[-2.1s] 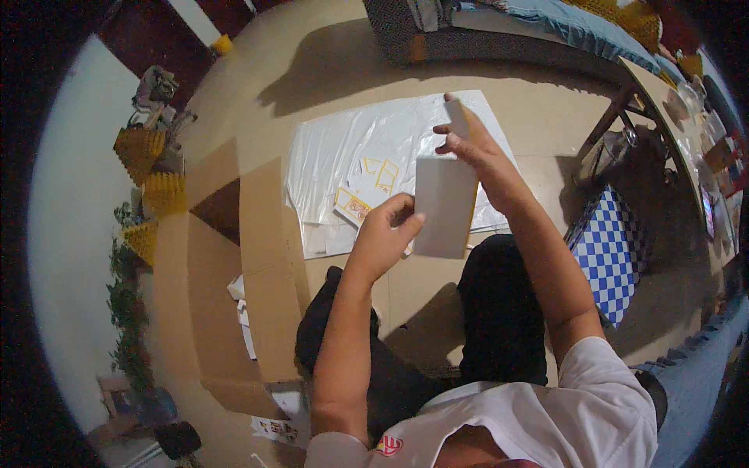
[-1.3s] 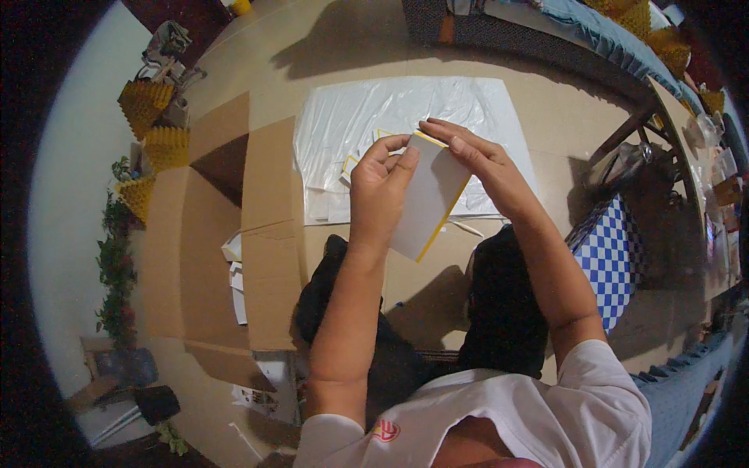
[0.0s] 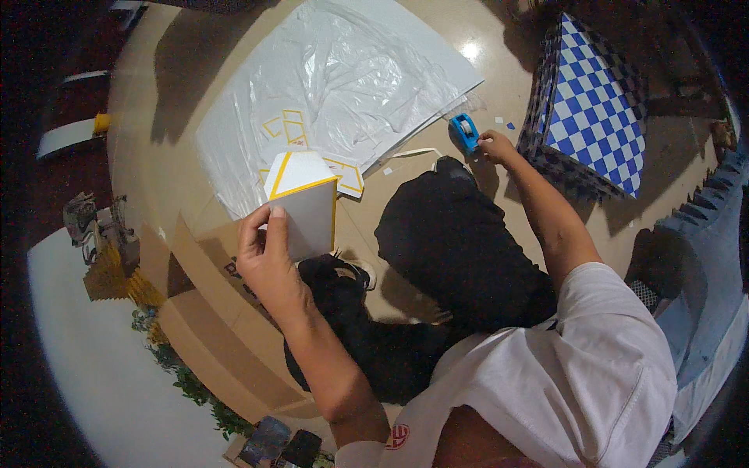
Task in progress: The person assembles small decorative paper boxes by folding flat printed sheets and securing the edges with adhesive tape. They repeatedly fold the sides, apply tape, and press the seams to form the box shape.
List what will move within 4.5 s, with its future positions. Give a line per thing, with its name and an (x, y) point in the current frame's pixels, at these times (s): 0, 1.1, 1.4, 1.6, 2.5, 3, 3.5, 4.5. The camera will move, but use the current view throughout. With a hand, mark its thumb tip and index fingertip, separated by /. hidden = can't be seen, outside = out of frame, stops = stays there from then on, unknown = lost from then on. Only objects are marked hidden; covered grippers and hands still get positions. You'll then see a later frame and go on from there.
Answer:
white paper box with yellow trim and printed pattern: (304, 205) (311, 191) (281, 195) (241, 187) (207, 257) (258, 223) (284, 248) (294, 261)
left hand: (277, 208)/(274, 205) (267, 200)/(265, 195) (258, 207)/(258, 206) (256, 215)/(246, 216) (238, 290)/(222, 291) (257, 271)/(239, 282) (230, 254)/(240, 233) (256, 251)/(253, 230)
right hand: (479, 143)/(479, 139) (471, 157)/(473, 160) (392, 110)/(388, 92) (262, 177)/(264, 124) (230, 272)/(189, 199) (228, 163)/(218, 142) (249, 201)/(273, 200) (271, 226)/(280, 209)

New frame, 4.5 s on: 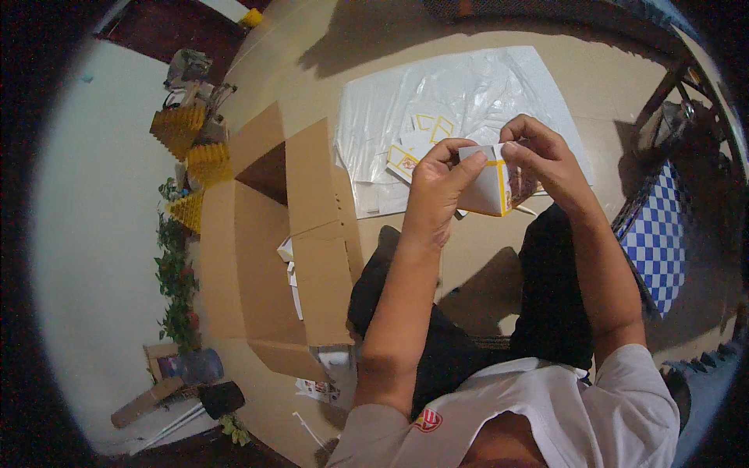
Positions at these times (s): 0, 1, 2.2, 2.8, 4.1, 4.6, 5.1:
white paper box with yellow trim and printed pattern: (491, 183) (491, 191) (503, 186) (471, 112) (489, 157) (509, 169) (516, 169)
left hand: (478, 156)/(475, 148) (470, 153)/(474, 146) (500, 193)/(492, 172) (489, 158)/(469, 140) (496, 168)/(490, 169) (517, 190)/(512, 193) (521, 188)/(518, 191)
right hand: (506, 149)/(506, 148) (499, 154)/(500, 151) (503, 194)/(499, 172) (498, 152)/(494, 116) (569, 203)/(567, 199) (565, 231)/(565, 227) (564, 230)/(562, 234)

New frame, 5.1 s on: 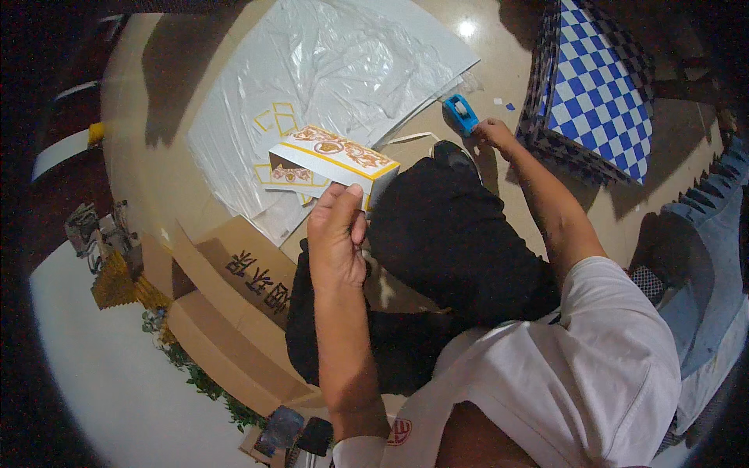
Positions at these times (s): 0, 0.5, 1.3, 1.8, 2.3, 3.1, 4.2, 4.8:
white paper box with yellow trim and printed pattern: (335, 164) (329, 167) (215, 209) (186, 247) (185, 258) (252, 251) (273, 280) (311, 275)
left hand: (354, 184)/(355, 187) (346, 186)/(344, 190) (294, 194)/(297, 199) (273, 247)/(269, 247) (263, 262)/(256, 253) (348, 283)/(339, 258) (241, 262)/(237, 248) (277, 255)/(285, 247)
right hand: (475, 127)/(476, 130) (474, 133)/(474, 138) (303, 206)/(264, 132) (276, 241)/(242, 177) (276, 236)/(244, 181) (226, 297)/(165, 176) (246, 258)/(210, 243) (288, 269)/(288, 245)

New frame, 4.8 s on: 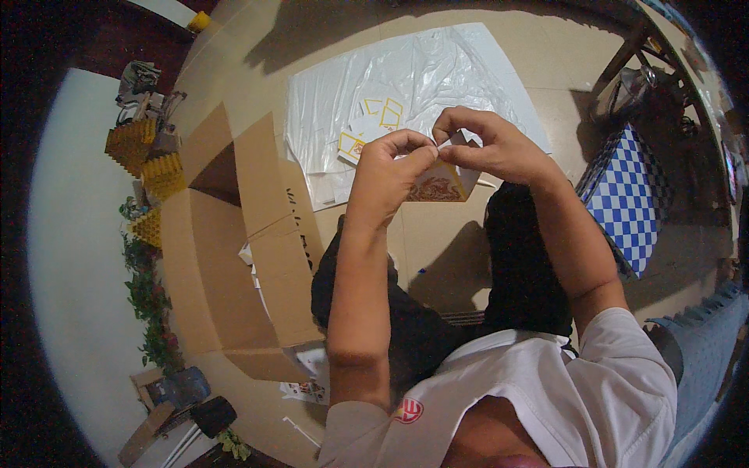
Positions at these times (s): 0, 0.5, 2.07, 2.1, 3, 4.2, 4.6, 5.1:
white paper box with yellow trim and printed pattern: (442, 178) (444, 176) (438, 165) (438, 165) (440, 163) (449, 167) stops
left hand: (431, 148)/(433, 151) (433, 148)/(435, 137) (451, 148)/(448, 140) (450, 147)/(447, 140) (438, 128)/(439, 125) (440, 143)/(433, 138) stops
right hand: (443, 156)/(444, 147) (452, 133)/(444, 132) (462, 132)/(434, 108) (462, 132)/(434, 109) (467, 106)/(443, 99) (523, 198)/(524, 196) (525, 199)/(525, 202) (518, 211)/(518, 214)

